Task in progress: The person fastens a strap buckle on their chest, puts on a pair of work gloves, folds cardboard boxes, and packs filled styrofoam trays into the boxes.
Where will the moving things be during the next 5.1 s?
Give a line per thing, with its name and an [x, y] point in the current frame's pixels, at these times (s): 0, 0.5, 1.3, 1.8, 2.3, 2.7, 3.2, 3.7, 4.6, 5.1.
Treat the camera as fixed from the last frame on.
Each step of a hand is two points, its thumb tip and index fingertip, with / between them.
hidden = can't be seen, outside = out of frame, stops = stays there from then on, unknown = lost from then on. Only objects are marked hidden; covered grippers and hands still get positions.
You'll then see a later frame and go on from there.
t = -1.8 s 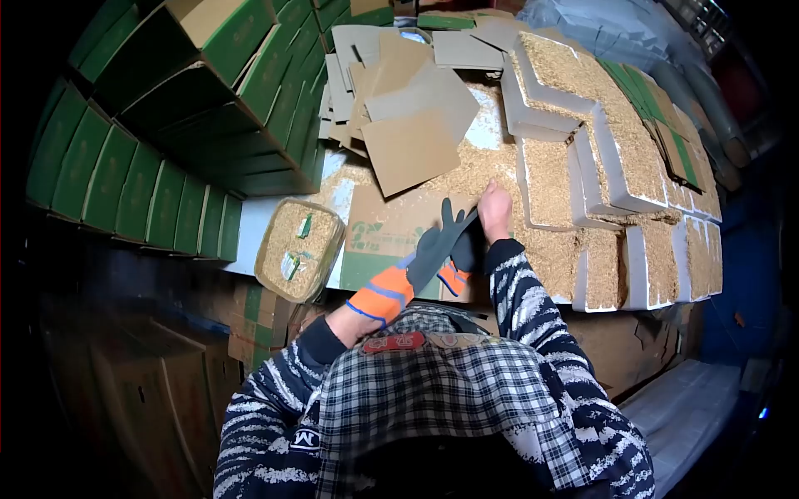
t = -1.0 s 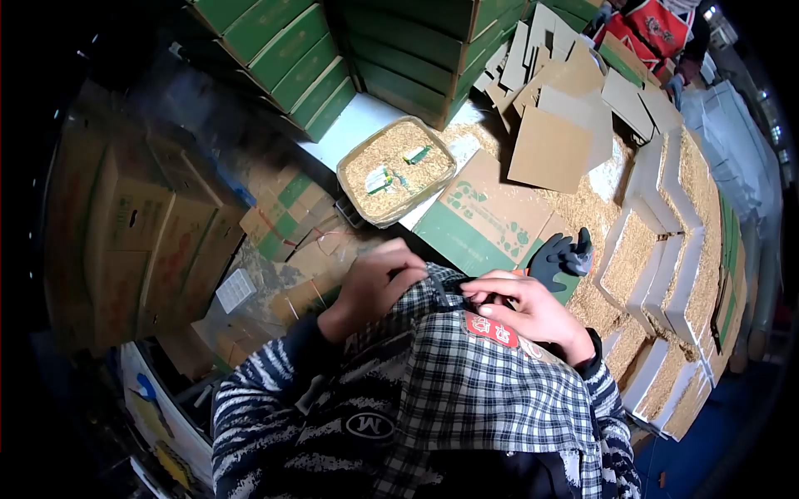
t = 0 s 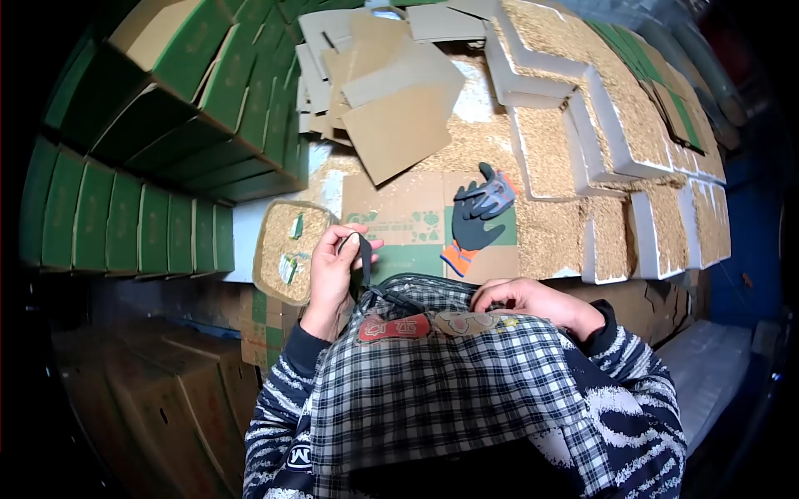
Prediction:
left hand: [354, 233]/[357, 233] [470, 294]/[481, 268] [477, 304]/[480, 279] [472, 311]/[474, 285] [473, 314]/[473, 287] [472, 306]/[472, 286] [468, 294]/[473, 283] [470, 288]/[477, 281] [480, 309]/[483, 288] [467, 287]/[472, 294]
right hand: [490, 327]/[475, 313] [512, 245]/[519, 242] [514, 289]/[508, 275] [494, 293]/[503, 295] [492, 297]/[485, 296] [492, 290]/[492, 288] [492, 285]/[489, 281] [497, 294]/[485, 276] [489, 293]/[482, 290] [479, 278]/[489, 271]

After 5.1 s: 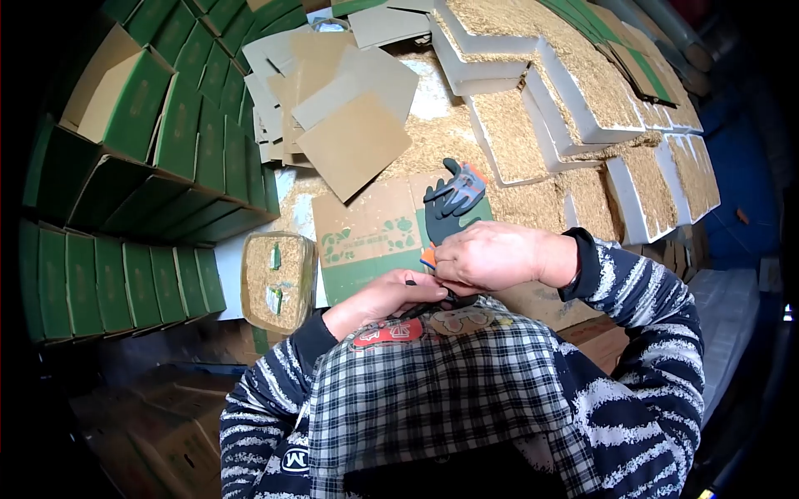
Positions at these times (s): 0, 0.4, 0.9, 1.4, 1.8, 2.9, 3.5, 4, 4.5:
left hand: [441, 293]/[448, 298] [443, 296]/[444, 295] [443, 281]/[445, 288] [442, 283]/[449, 291] [444, 280]/[450, 290] [451, 313]/[451, 301] [352, 236]/[366, 238] [452, 287]/[458, 286] [453, 270]/[459, 284]
right hand: [450, 284]/[459, 274] [461, 297]/[465, 286] [458, 274]/[458, 262] [493, 301]/[470, 282] [507, 301]/[496, 293] [479, 276]/[483, 266] [488, 270]/[494, 261] [468, 258]/[470, 244] [487, 317]/[472, 290]

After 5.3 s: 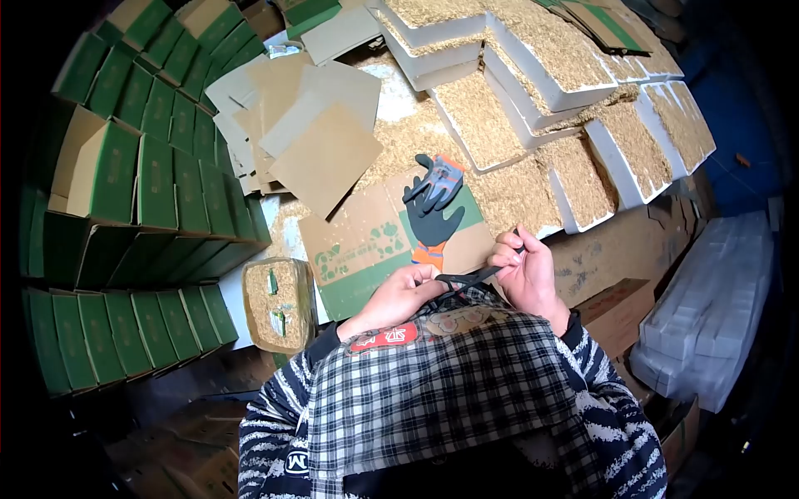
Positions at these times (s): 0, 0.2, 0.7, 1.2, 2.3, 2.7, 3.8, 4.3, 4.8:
left hand: [444, 282]/[449, 291] [449, 286]/[457, 291] [453, 289]/[455, 287] [476, 296]/[469, 288] [276, 247]/[292, 241] [363, 362]/[361, 339] [379, 342]/[370, 324] [376, 341]/[381, 315] [377, 342]/[380, 324]
right hand: [520, 223]/[517, 236] [522, 203]/[524, 229] [539, 190]/[543, 215] [555, 182]/[563, 209] [360, 347]/[370, 331] [371, 348]/[363, 333] [385, 352]/[368, 334] [381, 339]/[372, 335] [385, 330]/[383, 321]

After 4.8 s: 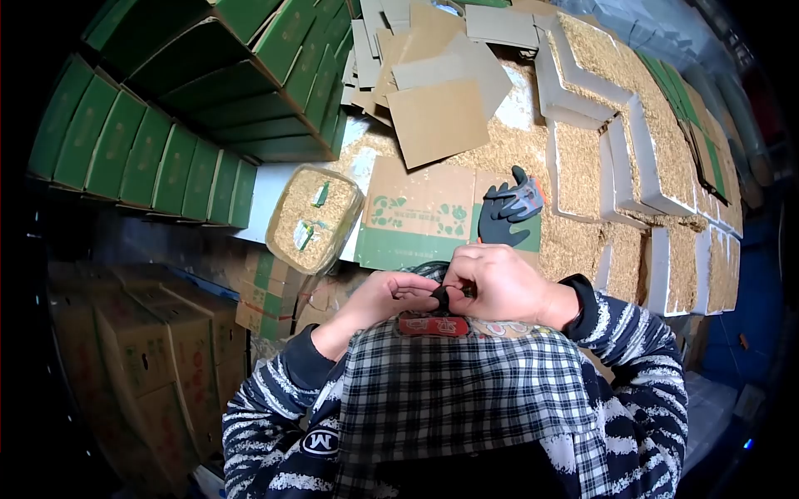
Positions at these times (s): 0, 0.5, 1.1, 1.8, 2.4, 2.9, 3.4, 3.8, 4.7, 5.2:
left hand: [430, 305]/[439, 289] [440, 305]/[446, 287] [437, 313]/[440, 296] [430, 317]/[435, 299] [416, 305]/[424, 287] [419, 311]/[422, 283] [439, 278]/[441, 276] [471, 208]/[447, 210] [432, 218]/[420, 178] [440, 299]/[433, 278]
right hand: [456, 297]/[459, 287] [456, 289]/[459, 284] [456, 293]/[456, 288] [437, 277]/[437, 251] [402, 248]/[410, 223] [463, 246]/[480, 216] [457, 249]/[469, 221] [449, 247]/[441, 221] [466, 211]/[452, 221] [465, 206]/[450, 221]

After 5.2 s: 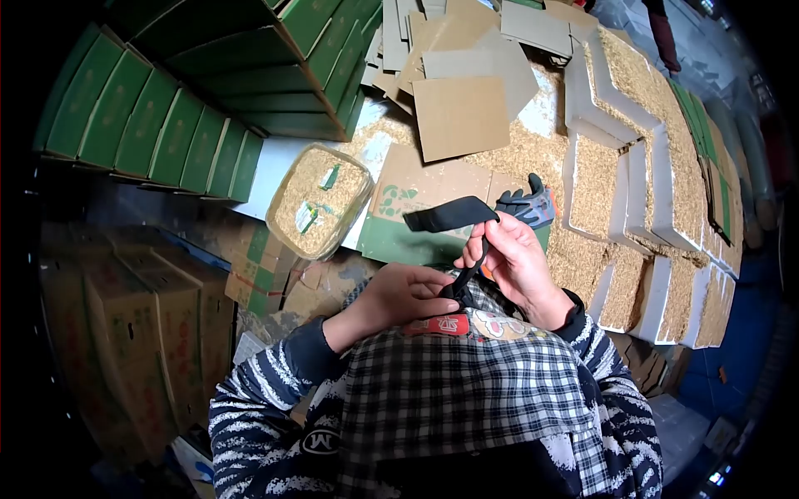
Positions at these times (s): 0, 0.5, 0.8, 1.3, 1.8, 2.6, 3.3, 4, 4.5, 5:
left hand: [452, 310]/[445, 285] [445, 307]/[447, 287] [451, 262]/[463, 265] [444, 219]/[452, 235] [410, 220]/[419, 229] [432, 207]/[445, 213] [438, 310]/[448, 287] [432, 309]/[452, 285] [430, 312]/[445, 286] [426, 310]/[422, 284]
right hand: [493, 220]/[475, 234] [467, 210]/[451, 220] [461, 207]/[446, 219] [451, 287]/[450, 272] [446, 302]/[451, 300] [450, 240]/[439, 258] [502, 177]/[482, 168] [505, 132]/[509, 152] [438, 247]/[460, 250] [422, 279]/[446, 286]

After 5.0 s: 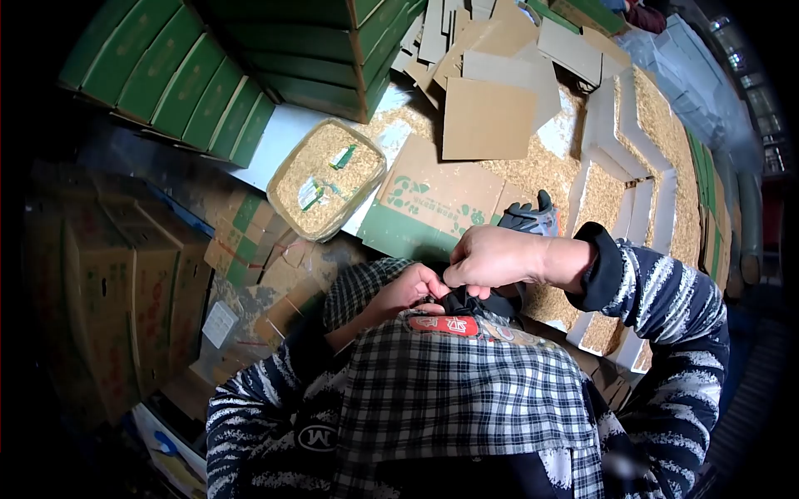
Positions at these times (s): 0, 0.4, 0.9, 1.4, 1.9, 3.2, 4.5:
left hand: [438, 312]/[437, 284] [443, 309]/[449, 295] [439, 306]/[450, 291] [432, 310]/[436, 295] [433, 312]/[434, 302] [425, 310]/[438, 297] [422, 314]/[428, 313]
right hand: [446, 280]/[466, 291] [444, 279]/[454, 274] [466, 316]/[461, 296] [464, 308]/[463, 293] [440, 315]/[449, 302] [459, 327]/[457, 321] [457, 333]/[452, 332]

